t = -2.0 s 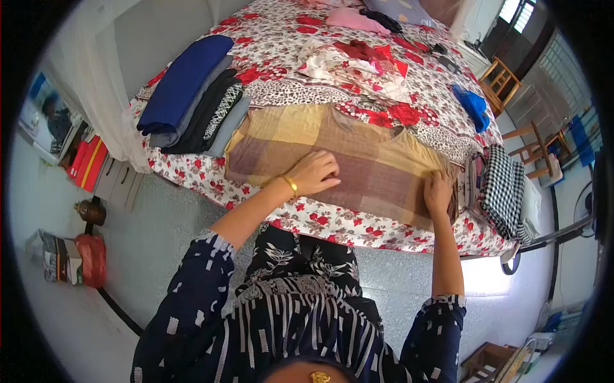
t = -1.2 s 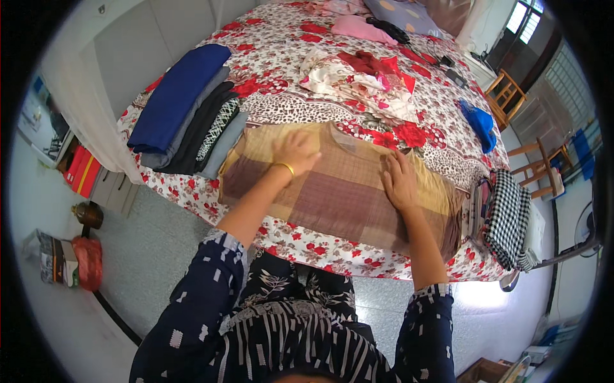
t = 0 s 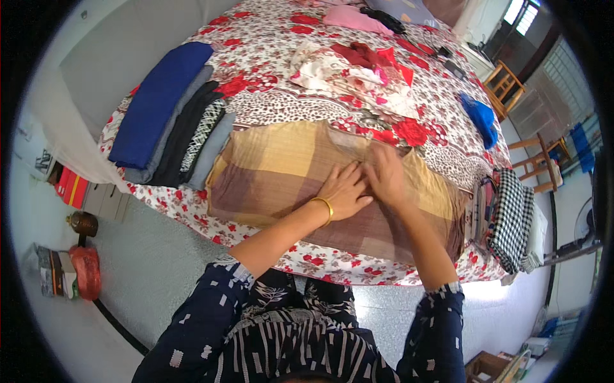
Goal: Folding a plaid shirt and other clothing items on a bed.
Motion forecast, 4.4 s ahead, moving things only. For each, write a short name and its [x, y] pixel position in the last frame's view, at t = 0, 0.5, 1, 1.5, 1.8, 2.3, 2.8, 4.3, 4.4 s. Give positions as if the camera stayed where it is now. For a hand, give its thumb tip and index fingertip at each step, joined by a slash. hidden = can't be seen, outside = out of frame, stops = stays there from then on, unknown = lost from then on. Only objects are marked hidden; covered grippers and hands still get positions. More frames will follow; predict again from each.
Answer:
right hand: [372, 163]/[377, 148] [414, 172]/[420, 159] [455, 211]/[462, 203] [445, 218]/[456, 206] [397, 207]/[405, 188] [401, 206]/[410, 188] [353, 198]/[361, 176] [431, 227]/[441, 210] [424, 233]/[435, 215]

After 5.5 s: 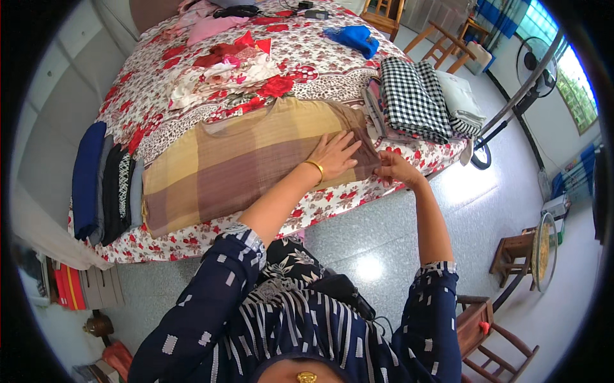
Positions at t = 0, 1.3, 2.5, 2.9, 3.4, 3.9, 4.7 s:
yellow and brown plaid shirt: [259, 161] [250, 163] [218, 174] [224, 175] [224, 175] [215, 180] [237, 167]
left hand: [354, 163]/[358, 144] [269, 150]/[259, 133] [147, 218]/[149, 211] [157, 214]/[154, 203] [153, 220]/[150, 224] [186, 196]/[179, 183] [233, 230]/[235, 224]
right hand: [376, 171]/[376, 165] [346, 128]/[355, 115] [354, 121]/[356, 106] [272, 158]/[267, 143] [271, 158]/[265, 143] [271, 159]/[266, 144] [249, 124]/[252, 103]

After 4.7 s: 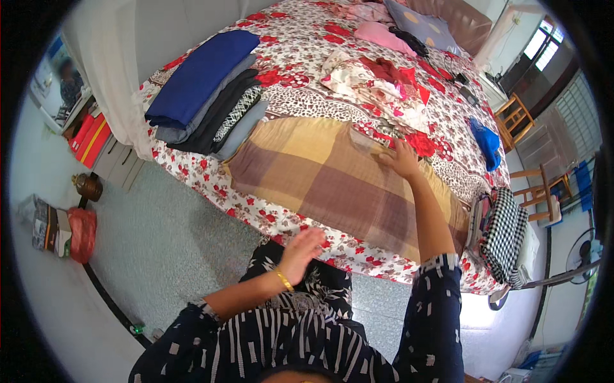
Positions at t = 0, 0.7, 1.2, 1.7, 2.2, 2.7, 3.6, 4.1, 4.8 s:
yellow and brown plaid shirt: [353, 186] [355, 183] [370, 172] [405, 147] [431, 126] [442, 112] [345, 226] [448, 210] [406, 152]
left hand: [314, 236]/[316, 230] [362, 227]/[363, 229] [359, 211]/[364, 206] [333, 65]/[360, 68] outside outside [521, 113]/[515, 114] [409, 116]/[427, 90] [337, 22]/[324, 13]
right hand: [380, 155]/[392, 140] [380, 154]/[383, 159] [404, 127]/[396, 123] [486, 86]/[483, 73] [527, 92]/[518, 76] [539, 92]/[533, 69] [524, 133]/[443, 67] [575, 135]/[542, 89] [510, 226]/[516, 219]

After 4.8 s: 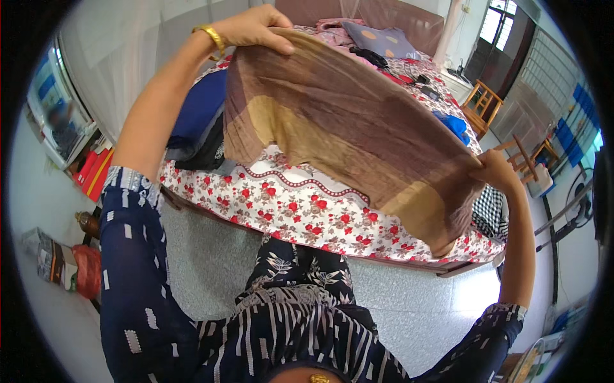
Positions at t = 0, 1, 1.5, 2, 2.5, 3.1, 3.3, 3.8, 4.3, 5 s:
yellow and brown plaid shirt: [353, 129] [357, 135] [363, 118] [344, 182] [343, 185] [343, 185] [343, 185] [343, 185] [345, 187] [339, 192]
left hand: [289, 55]/[282, 51] [250, 52]/[248, 55] [246, 96]/[255, 91] [242, 188]/[248, 186] [340, 185]/[344, 170] [272, 155]/[265, 143] [306, 155]/[306, 142] [337, 164]/[332, 150] [318, 141]/[313, 130] [301, 167]/[308, 165]
right hand: [473, 175]/[478, 169] [491, 162]/[491, 160] [487, 167]/[484, 165] [446, 237]/[443, 231] [351, 186]/[352, 169] [423, 197]/[435, 191] [403, 188]/[408, 178] [400, 177]/[406, 168] [406, 163]/[412, 160] [407, 191]/[406, 187]

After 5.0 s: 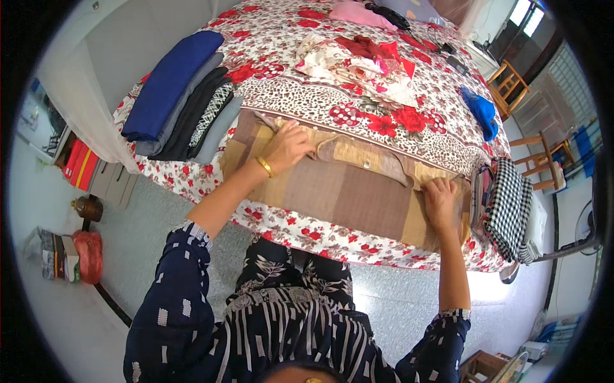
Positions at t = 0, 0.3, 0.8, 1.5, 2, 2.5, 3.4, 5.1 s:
left hand: [302, 150]/[310, 148] [307, 157]/[315, 151] [338, 165]/[339, 140] [339, 164]/[340, 140] [341, 162]/[342, 138] [307, 138]/[299, 120] [306, 155]/[301, 134] [430, 203]/[435, 183]
right hand: [428, 190]/[428, 186] [430, 197]/[428, 191] [400, 166]/[418, 158] [457, 194]/[465, 186] [374, 151]/[385, 135] [348, 152]/[357, 137] [352, 151]/[360, 136] [454, 234]/[451, 235]

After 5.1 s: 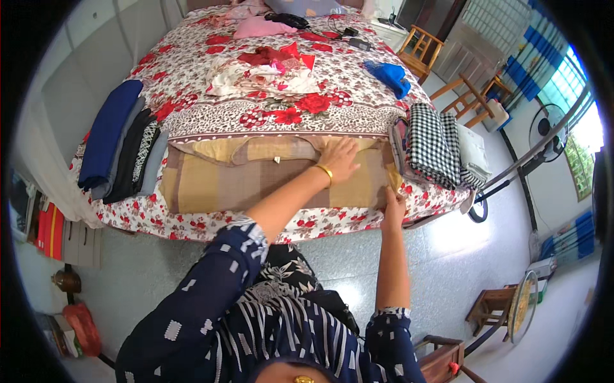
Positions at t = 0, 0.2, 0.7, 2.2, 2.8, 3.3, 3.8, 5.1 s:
yellow and brown plaid shirt: [280, 175] [280, 175] [265, 175] [262, 176] stops
left hand: [353, 166]/[352, 148] [354, 174]/[351, 155] [328, 121]/[326, 129] [329, 166]/[324, 169] [318, 170]/[313, 172] [313, 169]/[310, 171] [311, 171]/[308, 173] [302, 142]/[296, 146]
right hand: [390, 186]/[390, 189] [381, 180]/[382, 178] [339, 196]/[339, 169] [346, 159]/[344, 148] [343, 161]/[340, 151] [338, 153]/[337, 140] [320, 160]/[323, 145] [314, 155]/[323, 137]

